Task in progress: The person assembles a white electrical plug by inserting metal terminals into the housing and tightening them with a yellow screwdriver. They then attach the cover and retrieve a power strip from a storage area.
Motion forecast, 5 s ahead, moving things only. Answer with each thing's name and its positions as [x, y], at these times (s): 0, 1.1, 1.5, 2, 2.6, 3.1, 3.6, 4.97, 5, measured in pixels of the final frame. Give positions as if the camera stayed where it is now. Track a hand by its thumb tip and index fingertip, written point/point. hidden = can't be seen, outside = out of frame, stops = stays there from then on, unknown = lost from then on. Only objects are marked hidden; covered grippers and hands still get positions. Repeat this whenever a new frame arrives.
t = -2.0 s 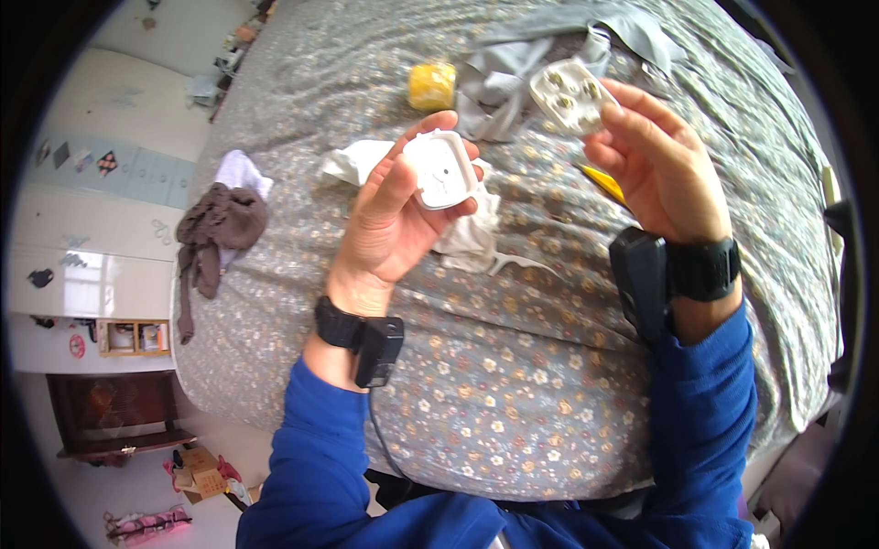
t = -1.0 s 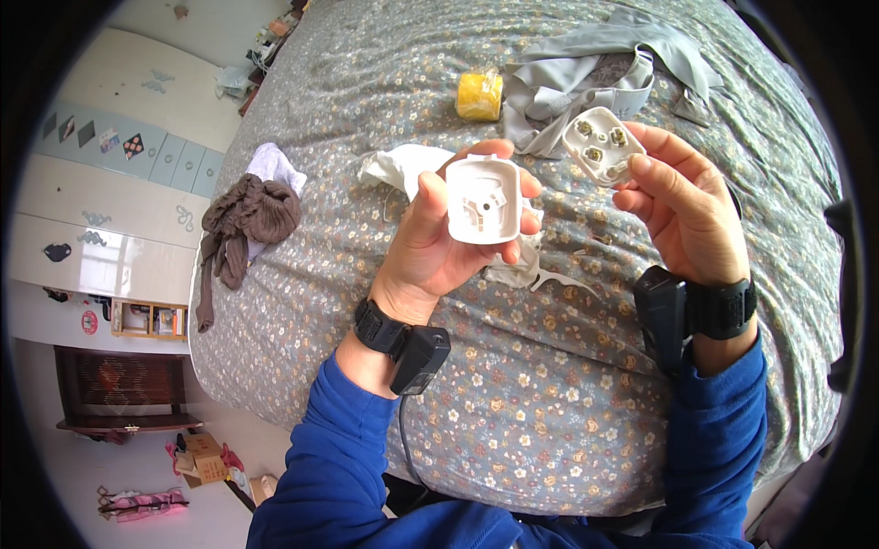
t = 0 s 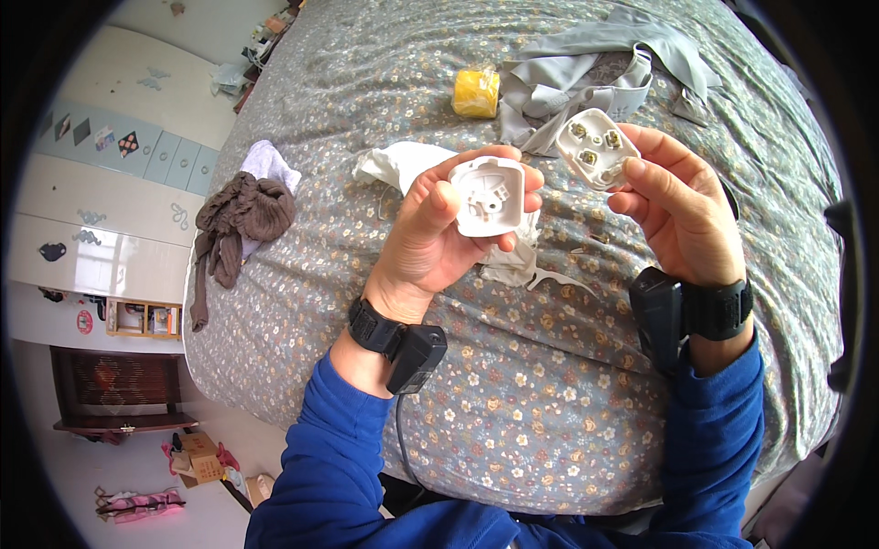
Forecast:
white plastic plug cover: [488, 196] [530, 228] [528, 226] [538, 236] [550, 233] [544, 216] [530, 175] [548, 193] [548, 193]
white plug base with metal prongs: [597, 148] [575, 236] [570, 231] [567, 236] [551, 252] [548, 235] [539, 220] [538, 227] [538, 227]
left hand: [431, 192]/[509, 152] [562, 285]/[555, 177] [555, 278]/[548, 178] [555, 278]/[565, 199] [558, 274]/[574, 200] [557, 259]/[561, 195] [502, 182]/[523, 156] [517, 198]/[546, 177] [517, 197]/[546, 179]
right hand: [634, 162]/[608, 134] [588, 219]/[551, 204] [589, 209]/[551, 199] [571, 215]/[550, 212] [583, 192]/[558, 201] [582, 200]/[550, 179] [565, 241]/[538, 163] [560, 233]/[551, 137] [560, 232]/[551, 136]

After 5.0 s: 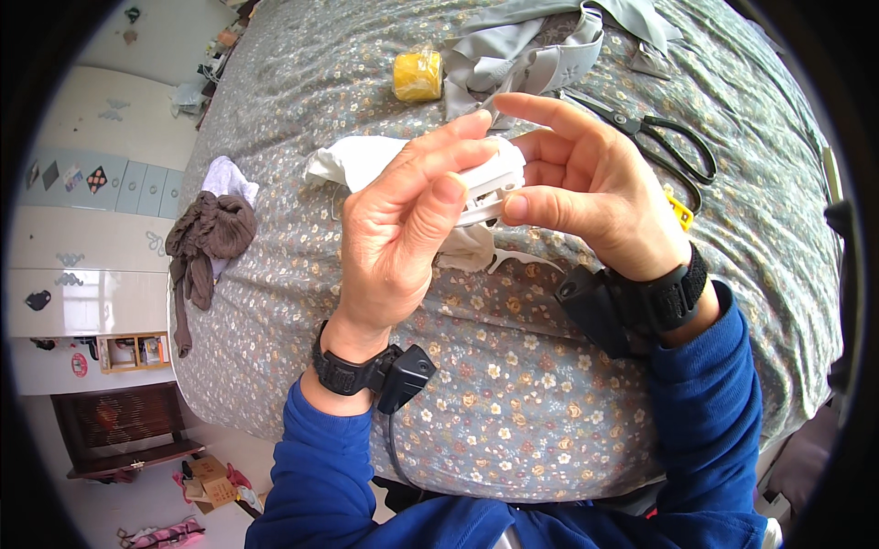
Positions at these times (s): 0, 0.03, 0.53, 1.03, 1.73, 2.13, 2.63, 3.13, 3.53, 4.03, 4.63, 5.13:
white plastic plug cover: [490, 167] [490, 168] [492, 176] [494, 172] [492, 165] [489, 173] [482, 171] [469, 154] [475, 153] hidden hidden hidden
white plug base with metal prongs: [488, 206] [488, 206] [481, 212] [489, 207] [490, 198] [489, 197] [486, 191] [490, 190] [484, 193] [472, 198] [468, 204] [468, 207]
left hand: [454, 177]/[487, 150] [453, 177]/[488, 152] [514, 241]/[497, 150] [465, 199]/[487, 154] [456, 192]/[481, 155] [497, 224]/[488, 155] [486, 216]/[476, 152] [463, 192]/[473, 145] [436, 168]/[471, 150] [436, 160]/[461, 162] [438, 170]/[446, 162] [436, 171]/[447, 170]
right hand: [509, 209]/[493, 107] [509, 209]/[493, 106] [514, 205]/[483, 114] [515, 202]/[483, 118] [520, 192]/[490, 117] [524, 184]/[491, 130] [522, 209]/[487, 131] [522, 187]/[512, 175] [514, 180]/[514, 186] [516, 177]/[514, 215] [510, 217]/[484, 205] [502, 230]/[485, 218]

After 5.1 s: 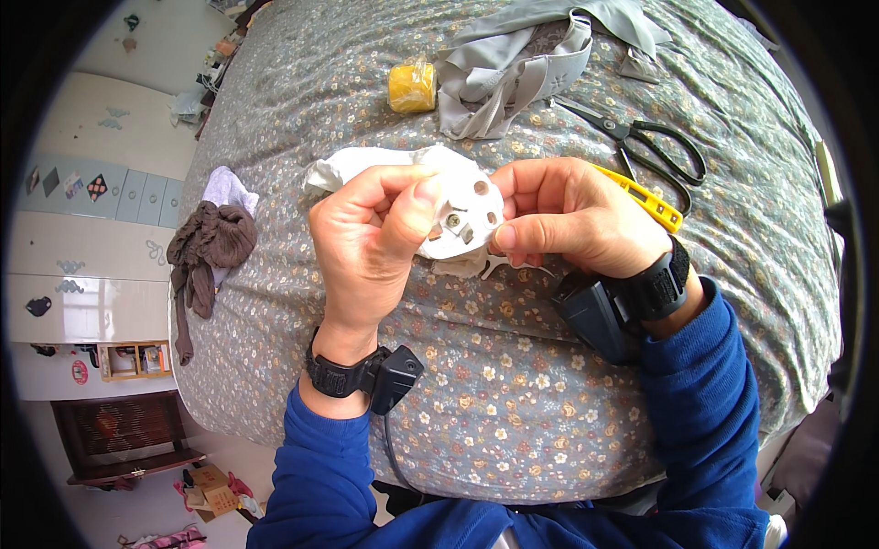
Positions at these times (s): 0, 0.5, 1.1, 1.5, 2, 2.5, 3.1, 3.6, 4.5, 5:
white plastic plug cover: hidden hidden hidden [460, 176] [467, 177] [469, 180] [393, 143] [364, 180] hidden hidden
white plug base with metal prongs: [460, 215] [453, 211] [455, 213] [466, 203] [470, 218] [475, 214] [469, 193] [461, 202] [464, 209] [480, 213]
left hand: [429, 182]/[440, 180] [421, 171]/[437, 185] [423, 180]/[436, 182] [449, 207]/[437, 167] [442, 202]/[443, 186] [461, 223]/[451, 191] [376, 172]/[365, 149] [387, 180]/[373, 156] [475, 253]/[476, 218] [478, 264]/[478, 223]
right hand: [493, 237]/[477, 226] [491, 233]/[479, 227] [494, 231]/[478, 224] [503, 206]/[481, 172] [517, 201]/[483, 154] [482, 231]/[467, 149] [483, 236]/[464, 158] [480, 253]/[454, 158] [478, 264]/[460, 169] [478, 270]/[457, 172]

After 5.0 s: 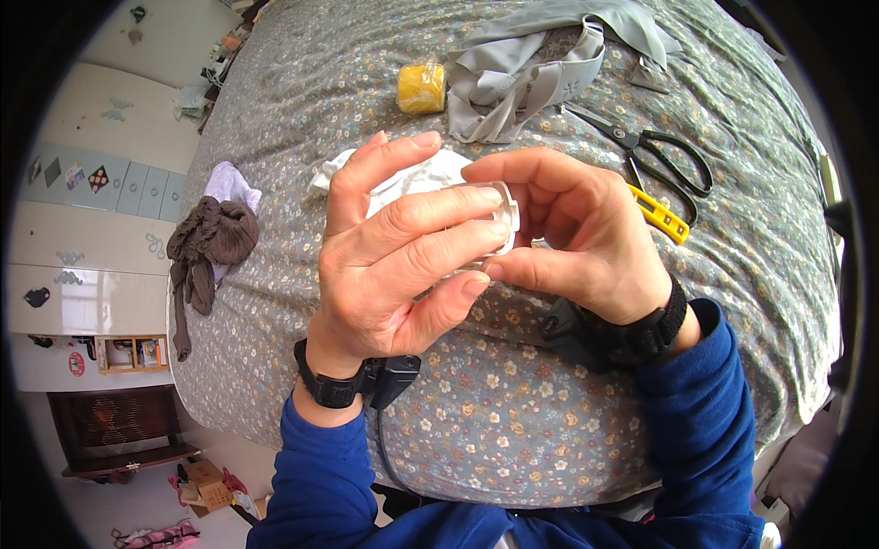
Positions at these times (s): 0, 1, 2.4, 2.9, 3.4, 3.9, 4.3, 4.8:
white plug base with metal prongs: [492, 220] [475, 220] [463, 181] [491, 199] [483, 183] [520, 204] [525, 208] [527, 214]
left hand: [488, 271]/[489, 230] [477, 264]/[506, 235] [473, 222]/[450, 159] [490, 236]/[480, 178] [488, 223]/[474, 158] [516, 239]/[511, 166] [520, 241]/[514, 171] [521, 248]/[517, 176]
right hand: [488, 277]/[469, 177] [498, 279]/[473, 181] [687, 90]/[643, 37] [693, 89]/[652, 45] [584, 140]/[568, 115] [522, 179]/[525, 176] [523, 182]/[524, 187] [523, 182]/[524, 194]

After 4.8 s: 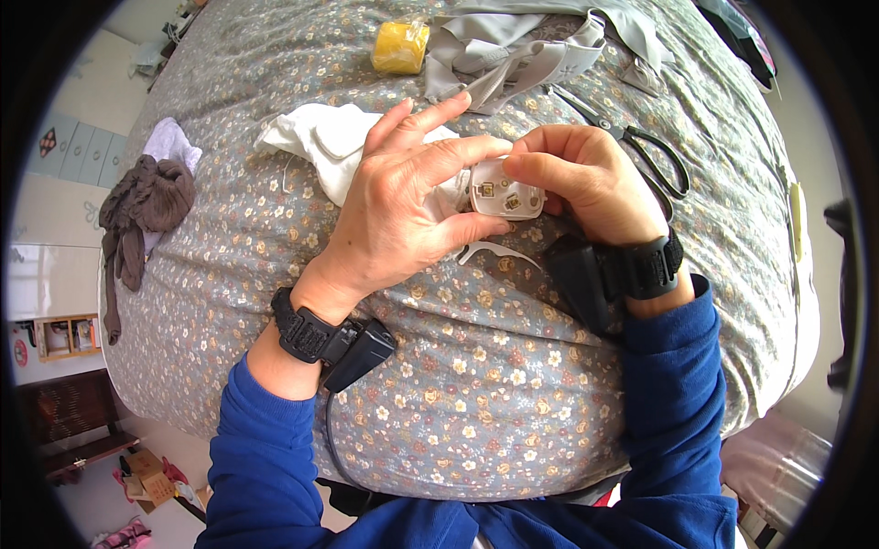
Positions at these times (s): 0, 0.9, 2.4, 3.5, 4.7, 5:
white plug base with metal prongs: [507, 189] [474, 187] [475, 190] [475, 180] [486, 119] [481, 126]
left hand: [494, 226]/[503, 148] [455, 174]/[455, 155] [447, 178]/[447, 164] [471, 250]/[467, 125] [487, 160]/[464, 105] [487, 160]/[458, 111]
right hand: [509, 155]/[503, 169] [493, 237]/[480, 151] [492, 239]/[479, 157] [498, 230]/[475, 144] [633, 95]/[625, 59] [635, 95]/[624, 66]

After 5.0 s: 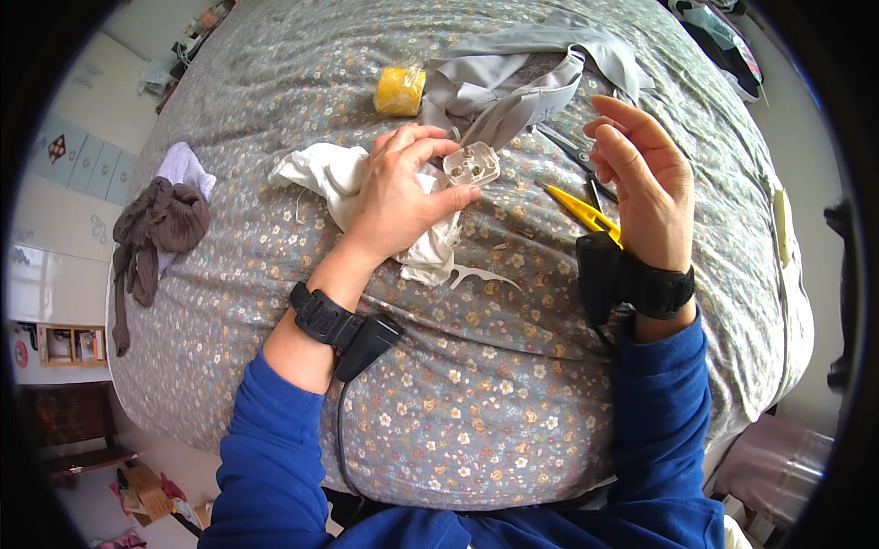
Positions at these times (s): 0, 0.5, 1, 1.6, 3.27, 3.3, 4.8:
left hand: [477, 196]/[452, 151] [477, 207]/[450, 137] [366, 301]/[358, 245] outside [75, 495]/[76, 493] [72, 489]/[74, 488] [70, 451]/[71, 449]
right hand: [603, 132]/[596, 104] [631, 144]/[614, 115] [677, 230]/[670, 261] unknown

